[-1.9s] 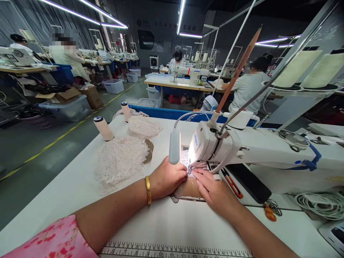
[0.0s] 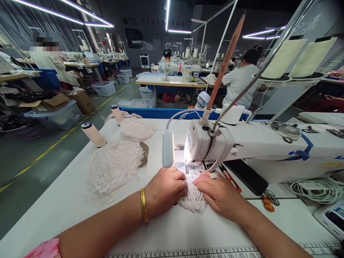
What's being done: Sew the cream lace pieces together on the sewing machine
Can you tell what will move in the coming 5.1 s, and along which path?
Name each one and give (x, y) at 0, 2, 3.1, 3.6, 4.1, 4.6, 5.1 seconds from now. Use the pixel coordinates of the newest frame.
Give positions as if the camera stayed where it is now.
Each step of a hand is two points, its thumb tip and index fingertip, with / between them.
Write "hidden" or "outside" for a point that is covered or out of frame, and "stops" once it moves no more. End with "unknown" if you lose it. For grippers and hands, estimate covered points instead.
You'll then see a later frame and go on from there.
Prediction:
cream lace piece: (191, 193) (189, 174) (190, 180) (190, 177) (188, 171) (187, 167) (183, 164)
left hand: (187, 189)/(187, 189) (182, 185)/(176, 189) (186, 191)/(183, 197) (185, 188)/(184, 192) (184, 185)/(188, 186) (184, 180)/(186, 181) (180, 175)/(183, 170)
right hand: (205, 188)/(197, 193) (190, 191)/(189, 191) (203, 194)/(191, 197) (203, 190)/(191, 191) (203, 187)/(190, 185) (200, 183)/(189, 180) (200, 181)/(189, 173)

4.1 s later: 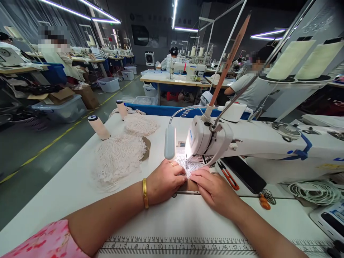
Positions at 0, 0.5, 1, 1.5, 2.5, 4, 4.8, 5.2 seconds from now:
cream lace piece: (188, 166) (187, 162) (184, 159) (173, 181) (182, 205) (186, 205) (200, 203) (192, 197)
left hand: (183, 179)/(187, 180) (183, 174)/(185, 176) (180, 170)/(183, 165) (169, 169)/(166, 170) (182, 178)/(188, 178) (184, 177)/(189, 182) (187, 181)/(185, 188) (187, 178)/(186, 183)
right hand: (201, 182)/(189, 179) (199, 178)/(188, 175) (199, 176)/(189, 168) (187, 193)/(174, 187) (194, 182)/(194, 187) (198, 184)/(194, 184) (192, 176)/(196, 180) (195, 181)/(188, 183)

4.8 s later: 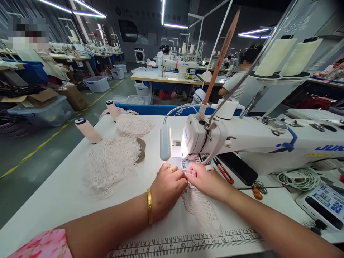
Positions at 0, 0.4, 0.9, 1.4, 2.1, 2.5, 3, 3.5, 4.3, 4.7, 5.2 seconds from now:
cream lace piece: (198, 201) (190, 196) (189, 180) (190, 177) (188, 167) (187, 167) (188, 172) (188, 169) (187, 169) (187, 168) (181, 171)
left hand: (184, 180)/(183, 187) (185, 177)/(183, 182) (184, 176)/(183, 178) (184, 176)/(185, 176) (180, 177)/(185, 175) (182, 171)/(184, 175) (182, 180)/(185, 184) (180, 179)/(184, 181) (179, 169)/(180, 174) (178, 160)/(183, 160) (177, 174)/(178, 180)
right hand: (190, 174)/(193, 178) (192, 180)/(185, 182) (194, 173)/(186, 171) (195, 172)/(187, 169) (194, 174)/(190, 180) (191, 174)/(191, 181) (190, 187)/(187, 187) (192, 181)/(186, 178) (191, 174)/(185, 166) (192, 174)/(186, 166) (193, 176)/(187, 180)

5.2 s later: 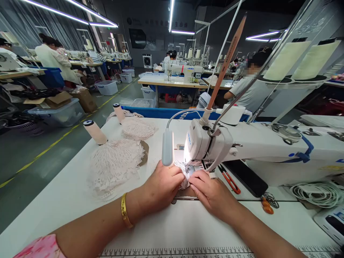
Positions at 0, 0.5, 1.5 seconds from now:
cream lace piece: (184, 176) (184, 177) (184, 168)
right hand: (196, 183)/(190, 186) (198, 183)/(190, 182) (196, 179)/(188, 175)

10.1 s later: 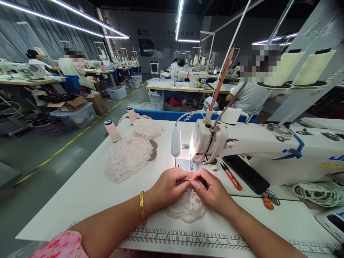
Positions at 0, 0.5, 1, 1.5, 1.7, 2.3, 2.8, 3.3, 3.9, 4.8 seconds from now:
cream lace piece: (187, 201) (187, 200) (192, 192) (193, 191) (194, 190) (194, 187) (193, 185) (195, 173) stops
left hand: (191, 182)/(195, 184) (193, 180)/(185, 185) (190, 174)/(189, 179) (190, 175)/(188, 181) (191, 176)/(191, 178) (190, 176)/(189, 178) (189, 185)/(187, 179) (182, 172)/(186, 177) (193, 177)/(189, 178) (190, 179)/(195, 184)
right hand: (192, 180)/(193, 183) (194, 179)/(195, 183) (196, 170)/(196, 173) (199, 174)/(193, 175) (201, 173)/(193, 172) (201, 172)/(193, 170) (202, 175)/(197, 175) (201, 175)/(196, 175) (202, 168)/(199, 172) (197, 181)/(199, 188)

